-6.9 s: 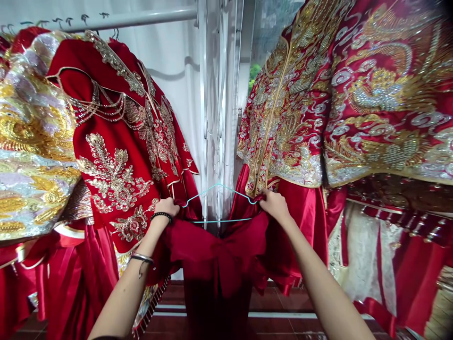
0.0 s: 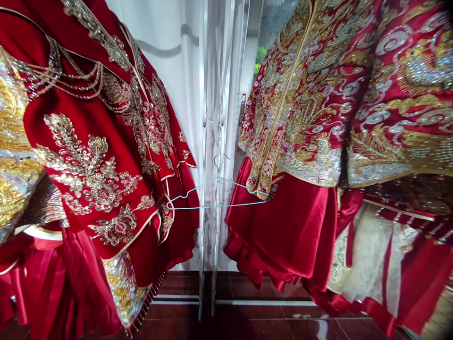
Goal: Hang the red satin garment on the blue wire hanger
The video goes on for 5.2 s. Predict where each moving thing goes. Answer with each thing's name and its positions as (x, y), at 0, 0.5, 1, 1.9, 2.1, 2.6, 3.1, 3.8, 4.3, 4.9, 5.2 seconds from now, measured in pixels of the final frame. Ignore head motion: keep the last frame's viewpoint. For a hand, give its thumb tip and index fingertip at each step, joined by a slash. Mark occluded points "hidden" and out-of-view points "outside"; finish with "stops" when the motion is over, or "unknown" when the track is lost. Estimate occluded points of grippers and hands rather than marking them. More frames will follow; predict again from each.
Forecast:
red satin dress: hidden (221, 336) (221, 327) (226, 321) (224, 314) (216, 299) (213, 293) (201, 303) (201, 293) (200, 297) (203, 291)
blue wire hanger: (218, 194) (218, 194) (218, 194) (218, 194) (218, 194) (218, 194) (219, 195) (218, 202) (218, 204) (220, 204) (222, 203)

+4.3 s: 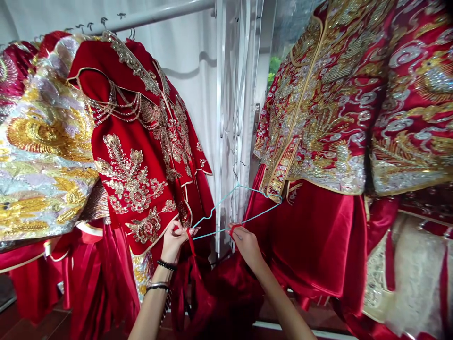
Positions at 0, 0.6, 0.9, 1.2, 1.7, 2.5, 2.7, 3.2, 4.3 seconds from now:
red satin dress: (221, 295) (220, 298) (223, 293) (229, 293) (223, 287) (246, 292) (248, 292) (237, 293) (239, 286)
left hand: (193, 230)/(180, 229) (206, 217)/(196, 206) (211, 217)/(209, 210) (205, 219)/(215, 210) (268, 217)/(267, 195) (248, 219)/(264, 209) (248, 222)/(263, 212) (249, 219)/(263, 208) (252, 221)/(268, 208)
right hand: (229, 231)/(224, 228) (229, 232)/(223, 231) (232, 232)/(227, 229) (233, 231)/(227, 230) (232, 233)/(223, 232) (296, 234)/(295, 226) (295, 228)/(293, 220) (269, 214)/(266, 222) (268, 213)/(267, 217)

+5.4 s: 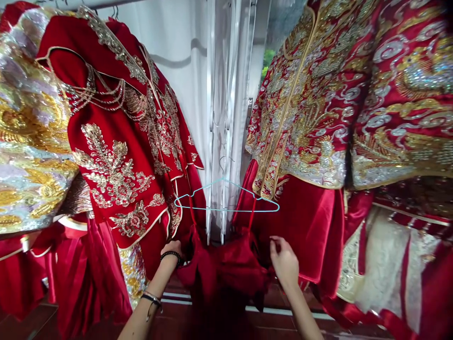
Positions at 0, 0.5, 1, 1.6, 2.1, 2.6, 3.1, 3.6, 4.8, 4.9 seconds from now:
red satin dress: (221, 283) (222, 284) (219, 283) (219, 279) (220, 274) (218, 273) (213, 274) (214, 270) (219, 265) (219, 266)
left hand: (183, 258)/(181, 251) (185, 240)/(182, 240) (178, 219)/(172, 212) (180, 208)/(172, 202) (178, 208)/(171, 199) (179, 210)/(174, 207) (178, 207)/(172, 199) (185, 203)/(184, 193) (198, 200)/(195, 190) (195, 199)/(194, 189)

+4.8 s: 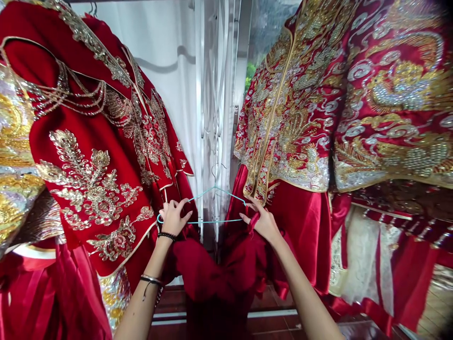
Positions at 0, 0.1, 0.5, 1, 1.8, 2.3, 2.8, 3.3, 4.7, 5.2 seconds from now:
red satin dress: (218, 281) (218, 282) (220, 283) (221, 280) (224, 281) (227, 284) (226, 282) (228, 284) (205, 303) (203, 298)
left hand: (191, 210)/(187, 200) (188, 209)/(186, 199) (187, 209)/(186, 199) (188, 211)/(188, 200) (189, 215)/(189, 202) (190, 216)/(190, 203) (190, 216)/(190, 203) (191, 218)/(192, 203) (160, 252)/(159, 246) (147, 240)/(146, 235)
right hand: (245, 215)/(248, 195) (245, 216)/(250, 193) (258, 217)/(253, 200) (260, 214)/(252, 209) (257, 213)/(253, 216) (258, 202)/(252, 198) (253, 199)/(247, 199) (255, 196)/(247, 189) (234, 197)/(237, 208) (232, 199)/(235, 209)

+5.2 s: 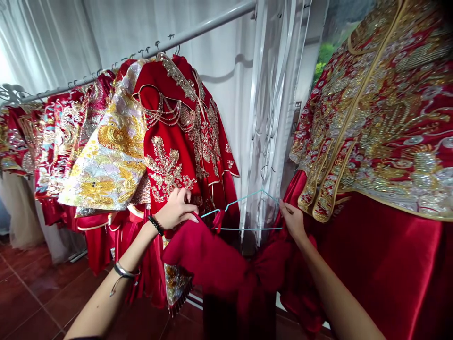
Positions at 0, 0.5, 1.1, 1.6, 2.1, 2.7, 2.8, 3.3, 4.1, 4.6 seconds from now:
red satin dress: (239, 283) (242, 274) (244, 274) (247, 272) (252, 266) (256, 272) (257, 274) (263, 276) (265, 278) (276, 278)
blue wire hanger: (256, 212) (260, 213) (261, 212) (259, 209) (260, 205) (264, 207) (264, 208) (269, 209) stops
left hand: (199, 218)/(198, 214) (219, 207)/(216, 204) (233, 211)/(238, 203) (236, 199)/(231, 201) (265, 197)/(251, 191) (263, 188)/(253, 195) (263, 189)/(253, 196) (261, 186)/(256, 197) (261, 188)/(256, 195) (264, 189)/(257, 199)
right hand: (281, 203)/(284, 215) (281, 204)/(283, 216) (282, 204)/(282, 216) (284, 203)/(283, 215) (315, 214)/(312, 206) (322, 244)/(327, 247) (324, 244)/(328, 247) (354, 228)/(346, 220) (354, 248)/(353, 249) (345, 208)/(342, 201)

